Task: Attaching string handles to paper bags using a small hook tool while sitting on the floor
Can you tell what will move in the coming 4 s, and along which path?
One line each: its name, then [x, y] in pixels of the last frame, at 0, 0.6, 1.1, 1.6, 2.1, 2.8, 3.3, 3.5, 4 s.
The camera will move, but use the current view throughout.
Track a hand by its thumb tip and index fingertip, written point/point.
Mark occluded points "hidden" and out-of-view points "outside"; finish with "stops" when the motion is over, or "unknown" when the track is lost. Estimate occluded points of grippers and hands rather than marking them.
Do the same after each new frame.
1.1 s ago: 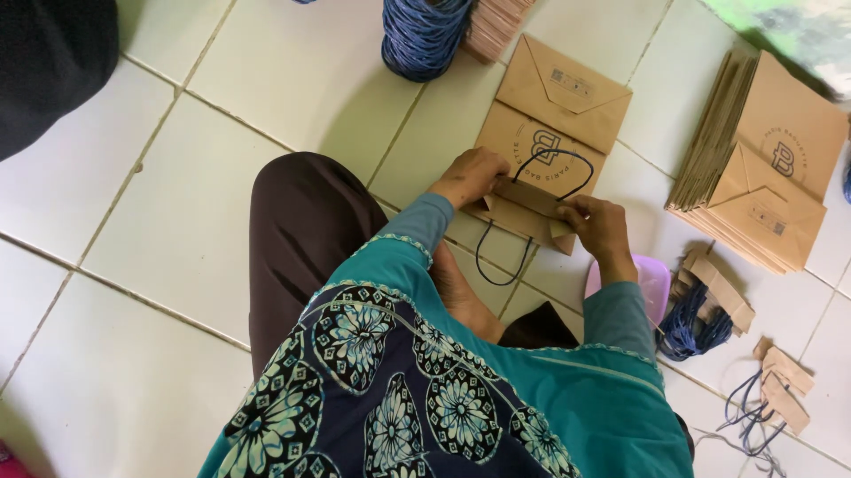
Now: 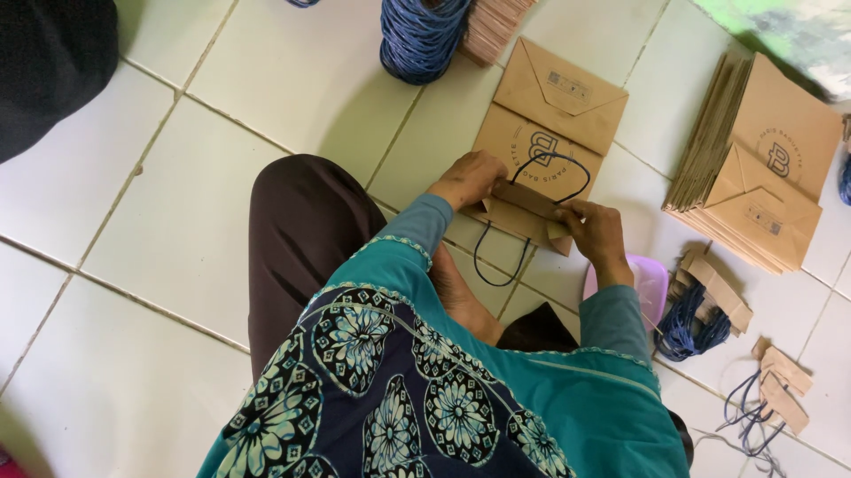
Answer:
left hand: [493, 179]/[495, 190] [496, 211]/[495, 212] [496, 214]/[498, 208] [498, 185]/[500, 191] [499, 187]/[502, 190] [492, 195]/[503, 161] [494, 186]/[501, 160] [512, 214]/[521, 187] [523, 197]/[531, 170]
right hand: [559, 212]/[556, 208] [547, 235]/[544, 223] [552, 237]/[545, 223] [564, 218]/[562, 213] [565, 219]/[562, 213] [486, 199]/[499, 166] [486, 203]/[500, 170] [469, 204]/[486, 173] [498, 194]/[518, 163]

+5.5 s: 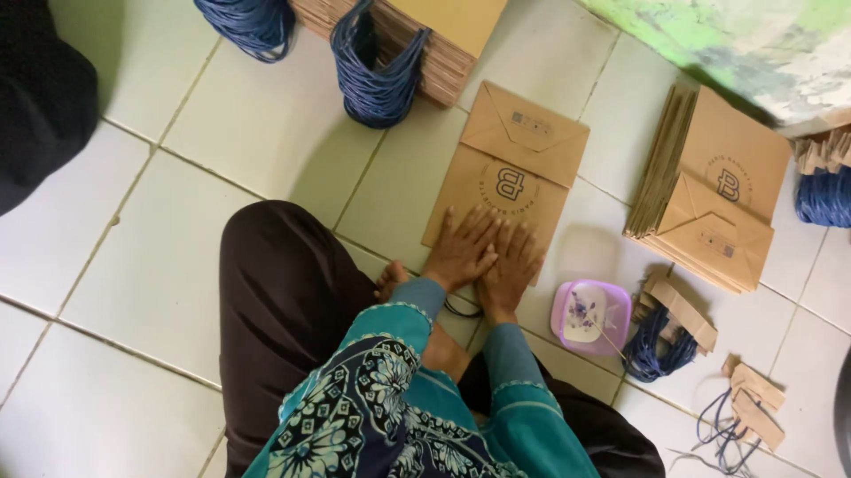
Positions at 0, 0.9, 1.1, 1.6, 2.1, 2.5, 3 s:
brown paper bag with blue string handles: [508, 182] [500, 193] [498, 197] [517, 192] outside outside outside
left hand: [498, 255]/[504, 220] [438, 238]/[434, 206] [434, 241]/[430, 207] [437, 232]/[439, 200] [384, 18]/outside outside outside
right hand: [490, 247]/[505, 222] [519, 270]/[533, 266] [516, 269]/[539, 253] [547, 269]/[568, 252] [554, 82]/[589, 59] [457, 36]/[507, 24] outside

